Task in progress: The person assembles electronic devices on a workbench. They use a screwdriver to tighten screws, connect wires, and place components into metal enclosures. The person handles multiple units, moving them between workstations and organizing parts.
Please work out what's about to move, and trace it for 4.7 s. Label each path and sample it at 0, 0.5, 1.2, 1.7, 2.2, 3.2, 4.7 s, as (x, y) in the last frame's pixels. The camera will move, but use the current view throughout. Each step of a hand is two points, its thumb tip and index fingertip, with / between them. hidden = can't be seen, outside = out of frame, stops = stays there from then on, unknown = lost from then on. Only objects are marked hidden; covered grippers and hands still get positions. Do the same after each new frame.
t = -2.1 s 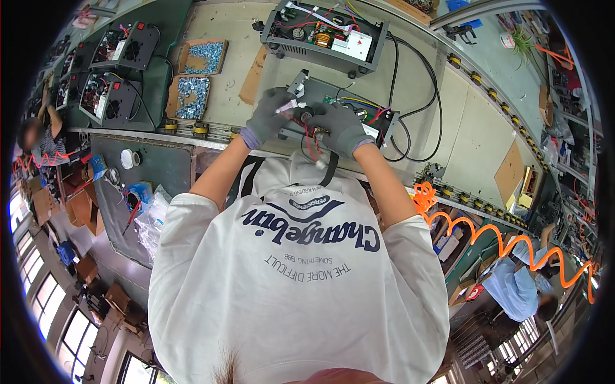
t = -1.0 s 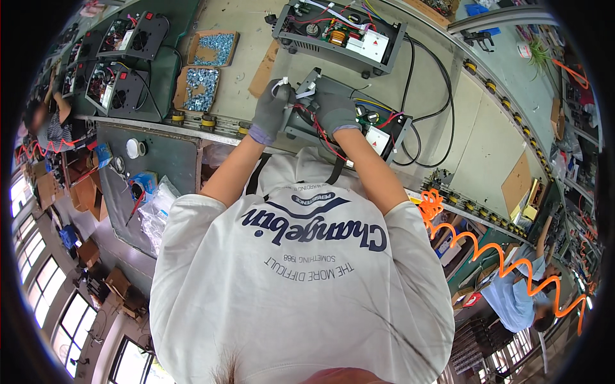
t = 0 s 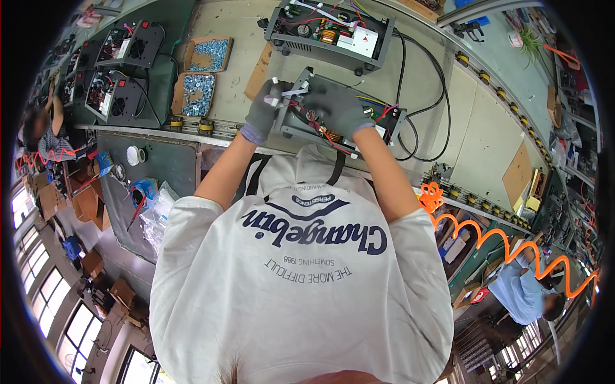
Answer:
white ribbon cable: (293, 92) (293, 95) (294, 95) (294, 95) (289, 94) (301, 112) (294, 99)
left hand: (279, 84)/(288, 86) (285, 98)/(283, 91) (267, 84)/(280, 80) (277, 85)/(290, 79) (296, 103)/(296, 89) (305, 103)/(306, 89) (293, 84)/(296, 74)
right hand: (319, 109)/(309, 103) (319, 94)/(314, 86) (309, 102)/(309, 100) (309, 101)/(309, 100) (297, 112)/(298, 100) (314, 106)/(317, 97) (314, 86)/(318, 81)

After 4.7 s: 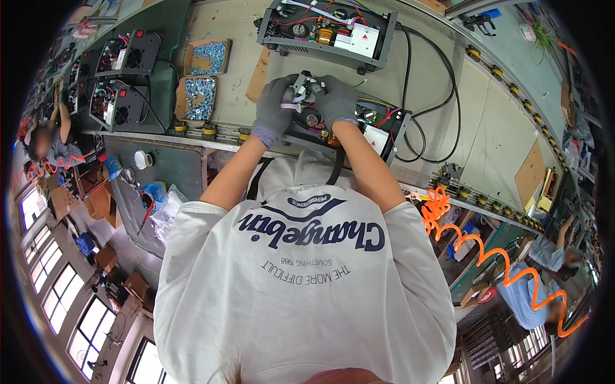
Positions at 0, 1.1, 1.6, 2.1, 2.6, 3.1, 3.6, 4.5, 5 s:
white ribbon cable: (294, 103) (289, 96) (285, 94) (286, 95) (288, 95) (289, 96) (293, 104) hidden hidden
left hand: (292, 88)/(295, 77) (274, 75)/(283, 68) (268, 72)/(280, 66) (267, 72)/(279, 67) (270, 73)/(281, 67) (272, 73)/(285, 67) (307, 90)/(306, 73) (321, 118)/(319, 112) (315, 118)/(313, 112)
right hand: (315, 87)/(319, 81) (298, 113)/(294, 108) (313, 108)/(316, 102) (304, 106)/(305, 100) (302, 104)/(306, 102) (299, 103)/(302, 100) (303, 108)/(311, 105) (377, 113)/(378, 107) (378, 117)/(378, 112)

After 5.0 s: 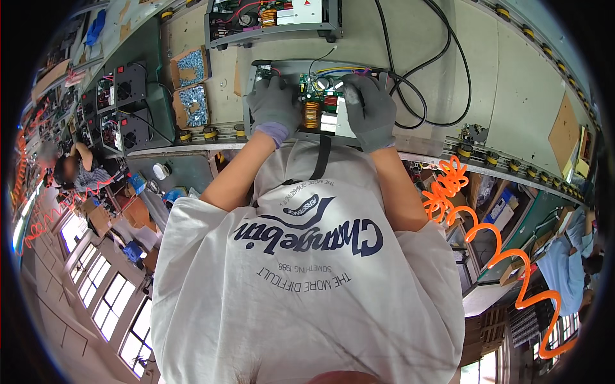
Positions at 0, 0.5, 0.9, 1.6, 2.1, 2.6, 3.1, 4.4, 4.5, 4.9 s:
open grey metal power supply unit: (317, 102) (311, 101) (310, 101) (309, 100) (313, 99) (304, 100) (313, 95) (317, 98) (319, 98) (313, 97)
left hand: (294, 102)/(293, 96) (289, 103)/(286, 99) (290, 103)/(284, 100) (287, 102)/(283, 93) (308, 69)/(300, 66) (292, 83)/(291, 76) (259, 95)/(246, 82) (265, 101)/(253, 80) (265, 101)/(252, 80) (260, 97)/(249, 78)
right hand: (349, 87)/(349, 80) (338, 91)/(338, 83) (336, 92)/(337, 84) (337, 93)/(337, 86) (403, 77)/(397, 68) (297, 62)/(299, 52) (280, 68)/(277, 61) (270, 62)/(257, 56) (272, 64)/(258, 58) (300, 48)/(287, 34)

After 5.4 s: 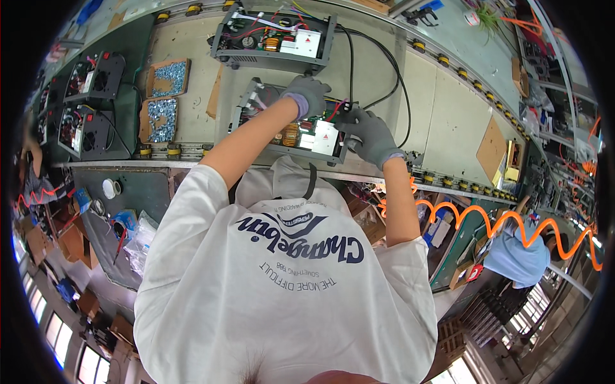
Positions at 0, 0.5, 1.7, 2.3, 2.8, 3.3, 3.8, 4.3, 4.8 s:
open grey metal power supply unit: (292, 121) (293, 136) (287, 147) (288, 147) (288, 147) (287, 146) (288, 144) (287, 143) (290, 139)
left hand: (324, 99)/(326, 87) (328, 127)/(326, 104) (310, 162)/(332, 118) (317, 139)/(326, 128) (298, 124)/(313, 111) (300, 125)/(316, 113) (303, 131)/(320, 111) (304, 133)/(321, 113) (308, 128)/(321, 109)
right hand: (358, 138)/(339, 127) (343, 165)/(332, 155) (338, 163)/(338, 157) (333, 146)/(332, 133) (328, 140)/(331, 137) (330, 135)/(332, 135) (332, 135)/(333, 132) (331, 135)/(331, 130) (331, 126)/(331, 125)

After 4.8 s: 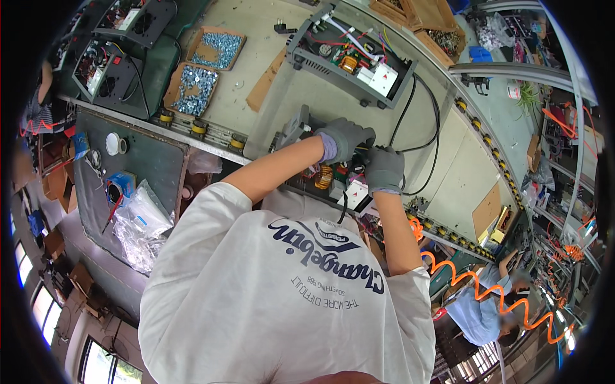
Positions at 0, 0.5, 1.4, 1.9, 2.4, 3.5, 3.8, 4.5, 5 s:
open grey metal power supply unit: (332, 163) (336, 159) (337, 144) stops
left hand: (348, 156)/(366, 141) (351, 153)/(364, 134) (298, 22)/(300, 25) (316, 35)/(321, 25) (321, 24)/(320, 15) (304, 18)/(304, 15) (306, 18)/(304, 16) (308, 20)/(307, 18) (311, 18)/(312, 15)
right hand: (369, 160)/(369, 158) (366, 155)/(366, 153) (337, 41)/(344, 49) (334, 36)/(333, 45) (337, 32)/(343, 35) (325, 45)/(324, 45) (322, 44)/(323, 44) (321, 38)/(320, 37) (319, 38)/(318, 37)

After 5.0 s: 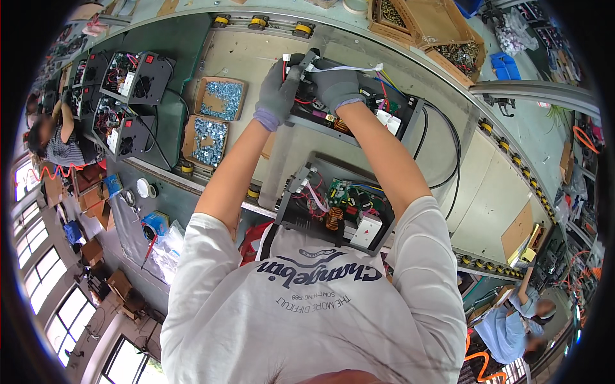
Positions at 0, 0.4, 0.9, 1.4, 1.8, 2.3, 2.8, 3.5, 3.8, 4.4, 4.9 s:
white ribbon cable: (346, 68) (346, 68) (314, 76) (310, 74) (310, 73) (310, 71) (327, 78) (316, 78) (324, 80) (340, 86) (339, 84)
left hand: (297, 68)/(300, 61) (295, 76)/(298, 66) (284, 76)/(293, 74) (289, 75)/(297, 72) (289, 75)/(297, 72) (290, 73)/(296, 73) (299, 78)/(300, 77) (299, 80)/(302, 76) (310, 90)/(312, 81) (313, 77)/(315, 71) (305, 80)/(307, 70)
right hand: (317, 80)/(317, 78) (308, 101)/(309, 96) (323, 85)/(324, 78) (323, 88)/(321, 80) (321, 90)/(323, 82) (321, 83)/(322, 79) (351, 92)/(347, 86) (334, 96)/(336, 90) (331, 82)/(335, 83) (363, 97)/(361, 88) (358, 110)/(361, 102)

